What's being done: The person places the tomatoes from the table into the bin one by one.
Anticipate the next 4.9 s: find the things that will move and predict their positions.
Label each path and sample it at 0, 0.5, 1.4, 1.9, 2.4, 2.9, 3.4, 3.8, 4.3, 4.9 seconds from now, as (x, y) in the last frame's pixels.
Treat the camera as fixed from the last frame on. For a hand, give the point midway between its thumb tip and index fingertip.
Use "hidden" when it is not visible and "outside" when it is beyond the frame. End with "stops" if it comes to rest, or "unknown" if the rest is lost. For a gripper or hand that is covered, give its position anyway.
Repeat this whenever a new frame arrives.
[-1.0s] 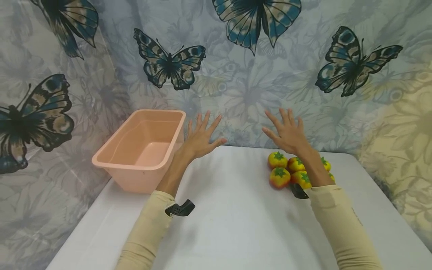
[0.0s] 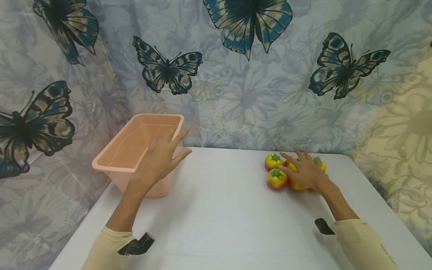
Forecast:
peach plastic bin: (140, 153) (140, 153) (144, 153) (166, 157) (194, 156) (219, 154) (226, 153) stops
left hand: (196, 139) (168, 150) (160, 179) (188, 179) (216, 181) (240, 178) (250, 174) (248, 175) (229, 155) (208, 153)

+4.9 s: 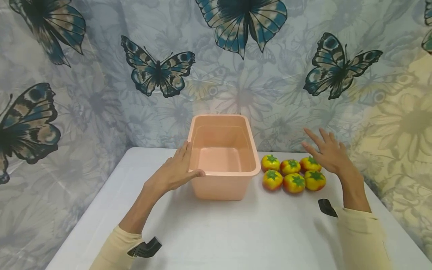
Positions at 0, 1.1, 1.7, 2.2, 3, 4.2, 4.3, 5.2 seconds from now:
yellow-red tomato: (315, 180) hidden (314, 180) (321, 172) (307, 146) (204, 159) stops

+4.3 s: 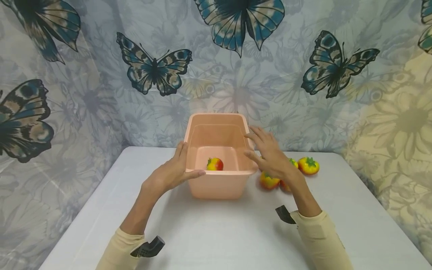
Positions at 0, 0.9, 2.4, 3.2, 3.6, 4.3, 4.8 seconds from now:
yellow-red tomato: (308, 166) hidden (307, 165) (316, 159) (311, 152) (257, 138) (222, 170)
right hand: (249, 143) (286, 142) (313, 163) (323, 160) (319, 150) (261, 135) (236, 140)

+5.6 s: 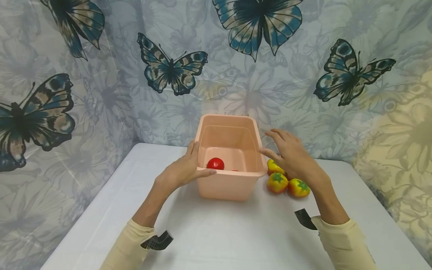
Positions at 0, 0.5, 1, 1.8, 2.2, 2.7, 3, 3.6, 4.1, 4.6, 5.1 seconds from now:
yellow-red tomato: (298, 187) (298, 187) (298, 187) (298, 187) (298, 187) (298, 187) (298, 187) (303, 186) (301, 177) (301, 174) (300, 171)
right hand: (268, 142) (280, 145) (300, 155) (315, 173) (312, 182) (309, 186) (307, 188) (311, 186) (309, 179) (308, 173) (310, 168)

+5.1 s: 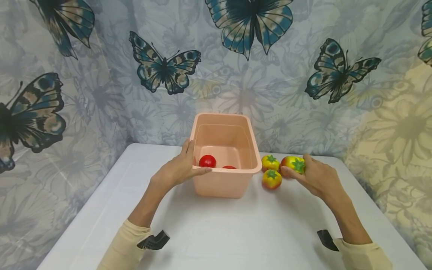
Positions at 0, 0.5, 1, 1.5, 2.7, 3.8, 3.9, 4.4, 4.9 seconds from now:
yellow-red tomato: (293, 167) (287, 161) (270, 149) (253, 143) hidden hidden hidden hidden hidden
right hand: (302, 164) (295, 162) (278, 151) (259, 145) (271, 139) (294, 142) (295, 144) (298, 151) (299, 158)

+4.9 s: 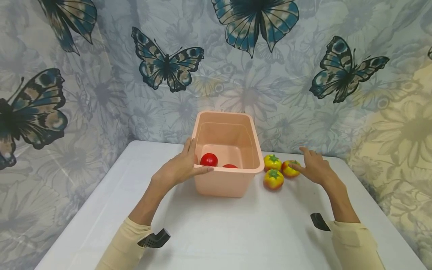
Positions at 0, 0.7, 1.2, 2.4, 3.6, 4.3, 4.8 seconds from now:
yellow-red tomato: (291, 169) (291, 169) (298, 168) (301, 148) (265, 143) hidden hidden
right hand: (303, 159) (300, 169) (306, 170) (308, 146) (270, 140) (265, 138) (276, 141)

